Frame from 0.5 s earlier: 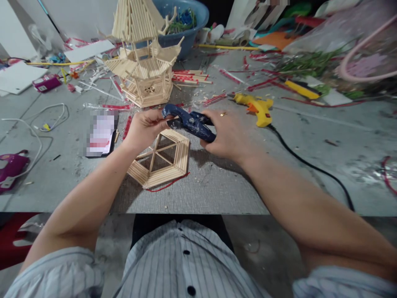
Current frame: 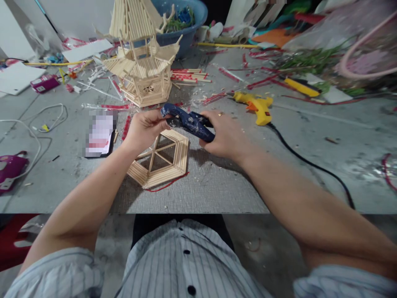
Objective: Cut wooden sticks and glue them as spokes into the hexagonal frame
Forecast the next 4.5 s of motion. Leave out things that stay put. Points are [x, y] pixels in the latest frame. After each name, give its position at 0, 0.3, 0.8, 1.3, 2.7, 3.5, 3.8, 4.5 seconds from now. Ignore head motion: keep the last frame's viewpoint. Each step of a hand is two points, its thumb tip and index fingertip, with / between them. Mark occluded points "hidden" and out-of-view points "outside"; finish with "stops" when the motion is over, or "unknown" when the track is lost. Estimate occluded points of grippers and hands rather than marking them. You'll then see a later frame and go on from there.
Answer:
blue cutting pliers: [190, 123] [190, 123] [188, 123] [187, 121] [187, 123] [201, 112] [203, 115] [201, 122]
short wooden stick: [167, 119] [166, 119] [165, 119] [166, 118] [164, 120] [167, 134] [171, 148] [165, 167]
left hand: [178, 125]/[171, 126] [178, 124]/[169, 130] [175, 122]/[167, 129] [174, 120]/[167, 127] [168, 122]/[167, 130] [172, 129]/[170, 135] [168, 155]/[164, 159] [166, 168]/[161, 168]
right hand: [199, 139]/[192, 118] [200, 140]/[192, 120] [198, 141]/[193, 127] [197, 138]/[195, 125] [198, 142]/[194, 124] [204, 130]/[207, 106] [195, 134]/[209, 114] [194, 138]/[205, 120]

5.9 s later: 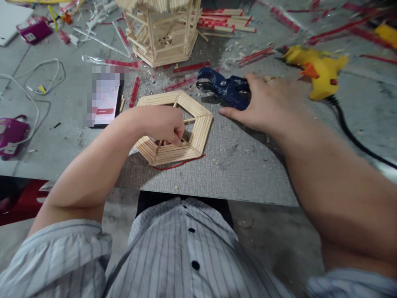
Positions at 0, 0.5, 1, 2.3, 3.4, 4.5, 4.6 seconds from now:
blue cutting pliers: [228, 89] [235, 68] [219, 84] [215, 90] [215, 91] [211, 90] [211, 89]
short wooden stick: [175, 145] [189, 114] [186, 82] [185, 80] [185, 82] [189, 84] [189, 83]
left hand: [175, 147]/[170, 146] [187, 110]/[187, 113] [191, 87]/[190, 87] [203, 87]/[185, 97] [193, 92]/[178, 100] [190, 91]/[189, 95] [190, 90]/[191, 92]
right hand: [216, 113]/[241, 84] [228, 98]/[240, 55] [223, 106]/[229, 62] [218, 112]/[220, 81] [220, 114]/[220, 87] [215, 113]/[217, 104] [214, 112]/[216, 106]

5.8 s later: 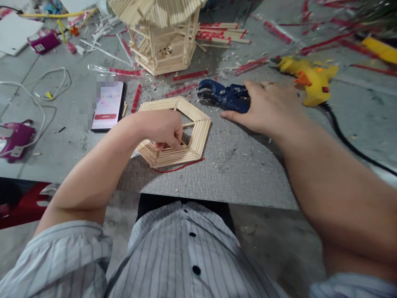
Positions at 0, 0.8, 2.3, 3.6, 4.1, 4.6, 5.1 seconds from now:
blue cutting pliers: [227, 96] [225, 99] [228, 98] [228, 76] stops
yellow hot glue gun: [309, 76] [309, 76] [309, 76] hidden [310, 32] [250, 94] [245, 101]
short wooden stick: [174, 148] [173, 148] [173, 147] [179, 106] [176, 80] stops
left hand: [177, 149]/[169, 152] [173, 146]/[168, 151] [174, 147]/[170, 152] [184, 99]/[181, 105] [175, 82]/[172, 83] [172, 76]/[168, 79] [176, 75]/[171, 80]
right hand: [217, 114]/[237, 89] [217, 115]/[233, 92] [216, 112]/[223, 93] unknown

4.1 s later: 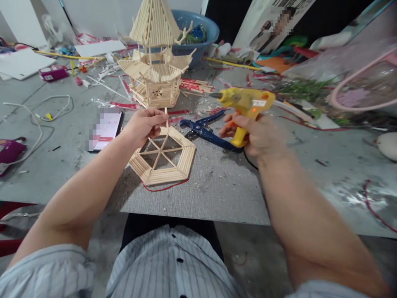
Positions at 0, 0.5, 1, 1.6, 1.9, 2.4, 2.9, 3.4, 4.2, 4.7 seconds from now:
yellow hot glue gun: [244, 104] [218, 133] [214, 137] [214, 137] [215, 136] [215, 136] [216, 137] [227, 123] stops
short wooden stick: [167, 118] [166, 115] [167, 115] [168, 116] [169, 115] [168, 115] [169, 116] [174, 125] [176, 129] [176, 128]
left hand: [166, 118]/[164, 119] [165, 114]/[161, 116] [167, 114]/[163, 117] [168, 114]/[164, 119] [168, 114]/[165, 119] [169, 114]/[165, 118] [170, 115]/[166, 119] [176, 125]/[173, 128] [178, 131]/[174, 133] [180, 130]/[173, 132]
right hand: [228, 117]/[232, 119] [199, 145]/[202, 140] [195, 148]/[207, 146] [196, 149]/[207, 147] [196, 147]/[208, 146] [197, 147]/[209, 146] [198, 147]/[208, 146] [205, 135]/[214, 138] [210, 135]/[216, 138] [209, 135]/[216, 137]

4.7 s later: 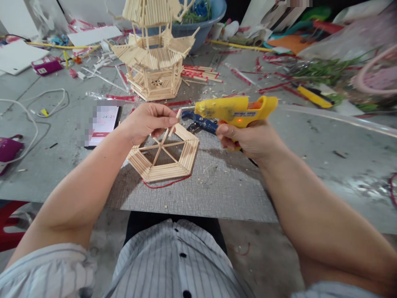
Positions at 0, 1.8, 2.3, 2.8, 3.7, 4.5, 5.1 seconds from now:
yellow hot glue gun: [236, 111] hidden hidden [261, 120] stops
short wooden stick: [176, 121] [170, 162] [167, 164] stops
left hand: [180, 122]/[173, 125] [166, 157]/[172, 158] [167, 164]/[168, 164] stops

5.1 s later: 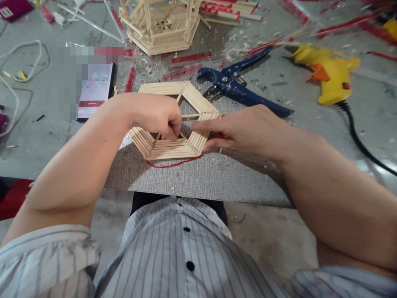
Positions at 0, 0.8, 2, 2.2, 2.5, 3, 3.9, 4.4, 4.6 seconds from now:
left hand: [174, 140]/[172, 142] [173, 140]/[173, 141] [171, 140]/[171, 143] [170, 141]/[171, 143] [171, 140]/[170, 143] [171, 141]/[171, 146] [171, 74]/[164, 90] [127, 66]/[125, 86] [137, 84]/[135, 92]
right hand: [199, 144]/[188, 132] [199, 145]/[188, 132] [200, 144]/[187, 131] [199, 144]/[188, 131] [199, 144]/[189, 132] [200, 145]/[187, 133] [212, 114]/[205, 124] [219, 99]/[210, 105] [219, 102]/[210, 107]

